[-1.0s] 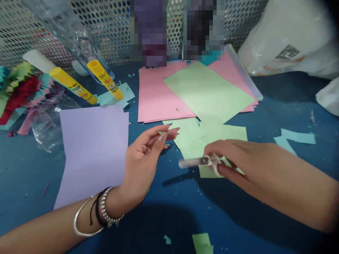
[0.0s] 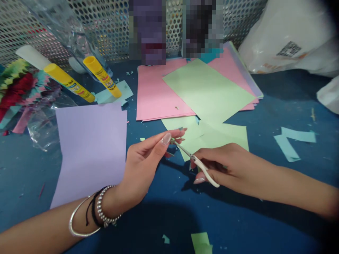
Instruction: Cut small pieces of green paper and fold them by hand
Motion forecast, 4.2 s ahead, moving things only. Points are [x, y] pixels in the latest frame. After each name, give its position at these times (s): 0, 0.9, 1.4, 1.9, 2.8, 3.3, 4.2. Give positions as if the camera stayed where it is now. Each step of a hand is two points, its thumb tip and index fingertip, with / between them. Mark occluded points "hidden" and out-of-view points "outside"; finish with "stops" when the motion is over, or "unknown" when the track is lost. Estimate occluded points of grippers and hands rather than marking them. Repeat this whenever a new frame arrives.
small scissors with cream handles: [194, 159] [212, 189] [213, 190] [214, 188] [217, 191] [219, 193] [208, 183]
small folded green paper cutout: [172, 140] [194, 175] [196, 178] [195, 175] [197, 178] [198, 179] [190, 165]
left hand: [169, 137]/[181, 133] [208, 187]/[215, 179] [207, 187]/[208, 179] [203, 184]/[206, 174] [204, 189]/[206, 180] [203, 184]/[210, 182] [189, 176]/[192, 191]
right hand: [201, 170]/[197, 175] [204, 212]/[225, 204] [207, 201]/[224, 200] [211, 200]/[220, 202] [212, 205]/[227, 202] [213, 215]/[230, 208] [202, 194]/[217, 196]

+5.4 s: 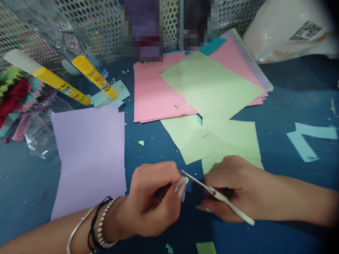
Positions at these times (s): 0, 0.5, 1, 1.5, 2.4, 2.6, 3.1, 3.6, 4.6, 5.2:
small scissors with cream handles: [214, 192] [224, 190] [220, 191] [219, 191] [221, 193] [217, 190] [215, 187] [216, 189] [216, 196] [237, 144]
small folded green paper cutout: [186, 180] [183, 180] [186, 180] [186, 183] [186, 173] [186, 171] [186, 173] [186, 173] [189, 185] [190, 175]
left hand: [182, 183]/[178, 206] [176, 184]/[175, 200] [181, 190]/[174, 202] [179, 194]/[173, 204] [180, 179]/[183, 198] [181, 178]/[187, 195] [188, 183]/[196, 199] [186, 185]/[193, 198] [187, 195]/[196, 206] [183, 186]/[189, 203]
right hand: [205, 206]/[229, 205] [214, 197]/[227, 197] [211, 193]/[224, 195] [209, 198]/[226, 197] [209, 207]/[228, 201] [204, 197]/[225, 199] [205, 190]/[224, 196] [206, 195]/[226, 200] [210, 193]/[224, 202] [242, 145]/[216, 129]

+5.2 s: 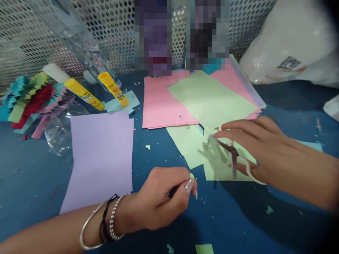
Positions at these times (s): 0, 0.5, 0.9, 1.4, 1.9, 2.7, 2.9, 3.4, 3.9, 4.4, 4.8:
small scissors with cream handles: [233, 152] [210, 150] [211, 147] [212, 142] stops
small folded green paper cutout: [192, 176] [188, 177] [171, 175] [185, 183] [189, 186] [189, 186] [189, 186] [190, 187] [188, 189] [191, 186] [192, 188]
left hand: [185, 185]/[191, 200] [184, 185]/[186, 203] [170, 184]/[170, 203] [181, 193]/[172, 210] [184, 193]/[177, 209] [181, 199]/[175, 207] [181, 200]/[176, 209] [184, 196]/[177, 211] [185, 197]/[175, 209] [184, 197]/[176, 209] [188, 198]/[180, 207]
right hand: [237, 153]/[215, 138] [222, 168]/[208, 141] [190, 164]/[198, 172] [195, 200]/[217, 210] [192, 192]/[211, 200] [192, 190]/[208, 199] [191, 189]/[209, 198] [193, 193]/[211, 201] [192, 191]/[207, 202] [196, 192]/[212, 199] [199, 194]/[216, 203]

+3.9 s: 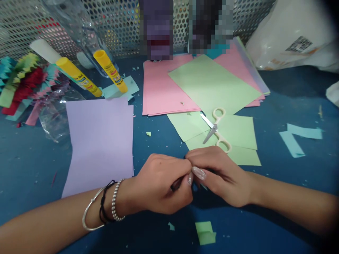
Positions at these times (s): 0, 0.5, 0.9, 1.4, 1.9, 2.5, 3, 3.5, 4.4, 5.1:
small folded green paper cutout: [191, 170] [193, 168] [195, 169] [189, 160] [190, 165] [191, 167] [191, 166] [192, 163] [189, 157] [190, 165]
left hand: [188, 178]/[178, 189] [186, 179]/[179, 189] [191, 179]/[182, 187] [185, 167]/[177, 179] [188, 176]/[181, 184] [188, 178]/[183, 186] [187, 174]/[184, 184] [185, 173]/[182, 185] [189, 193]/[185, 197] [189, 176]/[177, 180]
right hand: [195, 172]/[210, 181] [199, 172]/[215, 179] [202, 174]/[219, 182] [201, 164]/[220, 175] [196, 173]/[211, 177] [198, 174]/[212, 176] [195, 173]/[212, 176] [202, 171]/[208, 176] [194, 160]/[195, 168] [193, 166]/[202, 174]

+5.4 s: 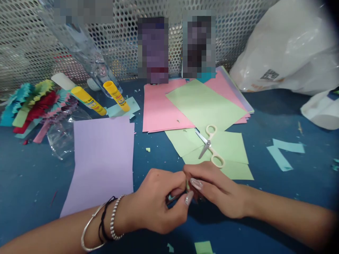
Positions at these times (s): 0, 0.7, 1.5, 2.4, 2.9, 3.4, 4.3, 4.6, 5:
small folded green paper cutout: [188, 185] [189, 184] [189, 185] [185, 173] [181, 170] [184, 159] [187, 161] [189, 161] [184, 163]
left hand: [184, 198]/[171, 199] [185, 197]/[173, 200] [185, 197]/[174, 200] [184, 171]/[180, 185] [178, 163]/[173, 185] [187, 171]/[194, 161] [184, 164]/[192, 171] [185, 163]/[194, 169] [185, 167]/[196, 177]
right hand: [190, 183]/[199, 195] [190, 182]/[198, 192] [192, 185]/[201, 193] [192, 178]/[195, 189] [187, 175]/[184, 171] [190, 160]/[190, 162] [195, 160]/[186, 159] [186, 169]/[186, 160] [188, 160]/[191, 164]

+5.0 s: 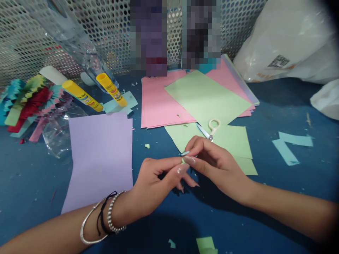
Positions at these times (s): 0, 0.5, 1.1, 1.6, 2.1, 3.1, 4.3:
left hand: [186, 165]/[197, 174] [185, 164]/[196, 168] [180, 156]/[191, 159] [184, 162]/[190, 173] [184, 157]/[188, 173] [182, 162]/[192, 163] [182, 163]/[192, 174]
right hand: [189, 157]/[192, 161] [196, 153]/[187, 159] [193, 154]/[186, 153] [191, 158]/[185, 157] [191, 158]/[184, 156] [191, 155]/[187, 154] [192, 159]/[187, 156]

